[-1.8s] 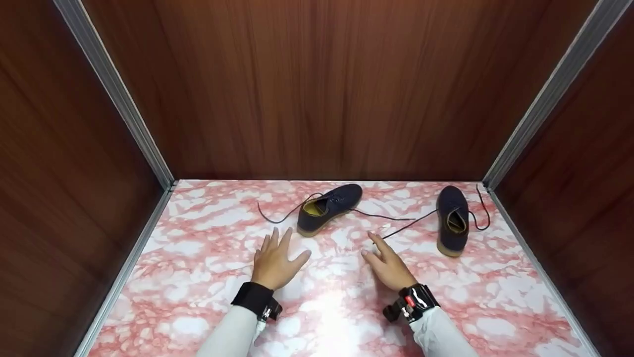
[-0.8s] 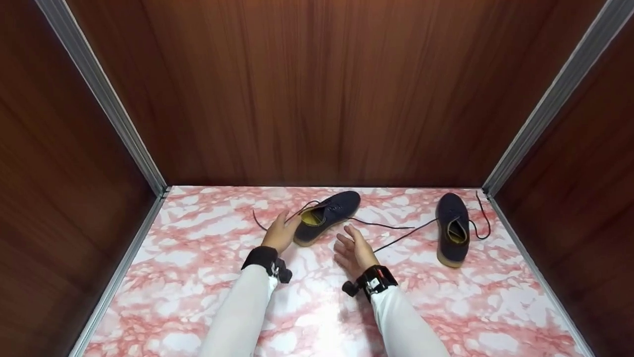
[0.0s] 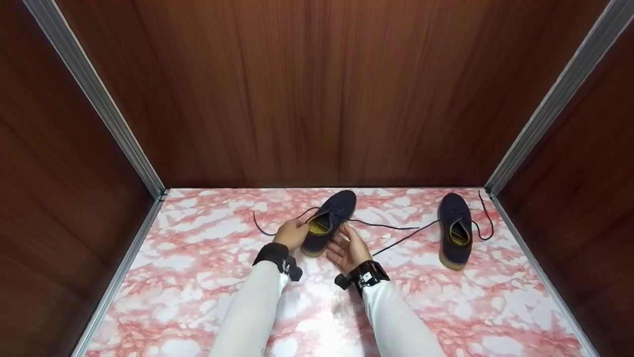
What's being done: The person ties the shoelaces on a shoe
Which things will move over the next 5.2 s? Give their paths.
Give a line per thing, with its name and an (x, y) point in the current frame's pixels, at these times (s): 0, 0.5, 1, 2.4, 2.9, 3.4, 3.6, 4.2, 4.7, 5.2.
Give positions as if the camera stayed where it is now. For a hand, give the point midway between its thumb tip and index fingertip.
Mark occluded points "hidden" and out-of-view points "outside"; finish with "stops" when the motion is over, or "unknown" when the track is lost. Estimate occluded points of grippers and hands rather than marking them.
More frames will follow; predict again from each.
navy shoe with yellow lining: (330, 221) (330, 227) (329, 246) (331, 281) (331, 283) stops
dark shoelace: (334, 213) (333, 217) (330, 233) (332, 266) stops
left hand: (314, 223) (319, 230) (324, 258) (314, 266) (315, 260) (320, 264) (318, 265) (318, 264) (314, 263) (311, 263)
right hand: (346, 222) (346, 225) (346, 242) (349, 282) (351, 285) (350, 287) (353, 283) (361, 259) (361, 265) (366, 262)

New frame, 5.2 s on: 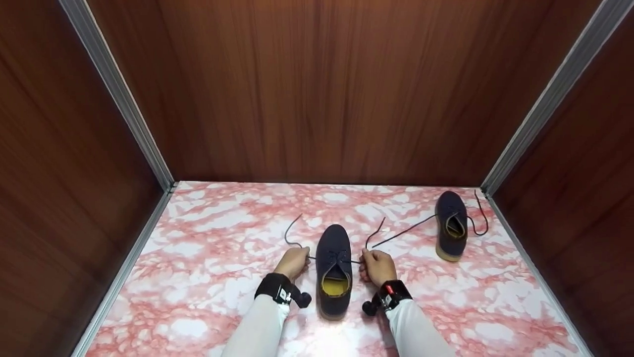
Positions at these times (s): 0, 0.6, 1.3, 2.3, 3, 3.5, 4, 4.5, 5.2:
dark shoelace: (335, 258) (335, 258) (341, 258) (347, 244) (340, 249) (346, 253) (341, 255) stops
left hand: (314, 251) (314, 242) (352, 216) (351, 247) (353, 253) (344, 248) (343, 240) (340, 236) (337, 231)
right hand: (366, 253) (369, 246) (380, 233) (346, 213) (371, 229) (374, 247) (357, 259) (365, 254) (373, 237)

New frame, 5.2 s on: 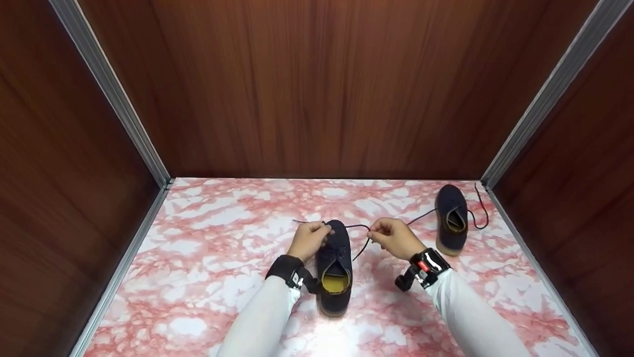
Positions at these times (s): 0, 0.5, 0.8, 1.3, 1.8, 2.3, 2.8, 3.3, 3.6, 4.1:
left hand: (336, 227) (331, 233) (331, 233) (331, 233) (334, 232) (329, 238) (325, 248) stops
right hand: (373, 233) (377, 226) (375, 225) (365, 228) (352, 238) (344, 261) (350, 262) (359, 244) (354, 240) (345, 242)

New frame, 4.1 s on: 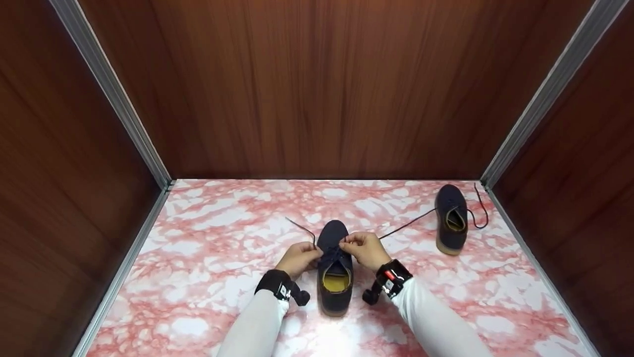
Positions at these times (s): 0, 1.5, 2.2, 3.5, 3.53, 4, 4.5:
left hand: (329, 251) (328, 251) (326, 235) (319, 222) (319, 222) (313, 226) (308, 241)
right hand: (345, 242) (364, 227) (364, 230) (381, 223) (383, 223) (396, 224) (401, 230)

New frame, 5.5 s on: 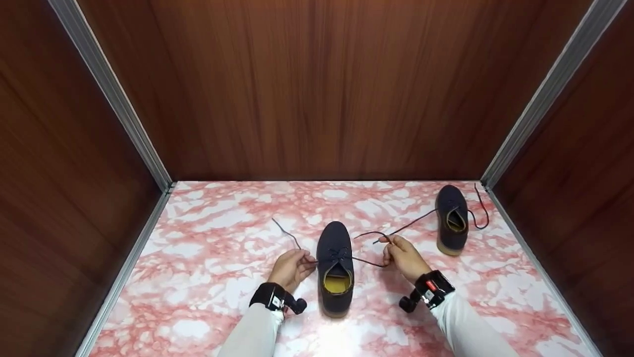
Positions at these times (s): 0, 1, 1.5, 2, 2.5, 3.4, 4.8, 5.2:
dark shoelace: (338, 259) (338, 256) (338, 255) (337, 255) (338, 254) (337, 255) (335, 253) (324, 253)
left hand: (312, 249) (316, 249) (316, 249) (318, 246) (321, 242) (323, 240) (321, 245) (318, 246)
right hand: (387, 241) (389, 236) (389, 235) (390, 229) (388, 219) (379, 212) (344, 236) (332, 259)

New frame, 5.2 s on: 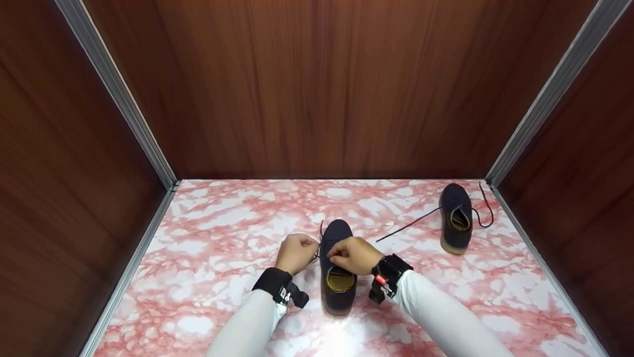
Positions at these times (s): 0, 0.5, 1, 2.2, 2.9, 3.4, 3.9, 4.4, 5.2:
dark shoelace: (327, 251) (327, 248) (330, 246) (334, 246) (336, 245) (337, 245) (339, 245) (341, 252) (346, 250)
left hand: (321, 244) (321, 242) (313, 253) (314, 260) (312, 258) (315, 254) (333, 248) (340, 261) (348, 249)
right hand: (335, 256) (339, 254) (344, 249) (348, 241) (354, 239) (357, 236) stops

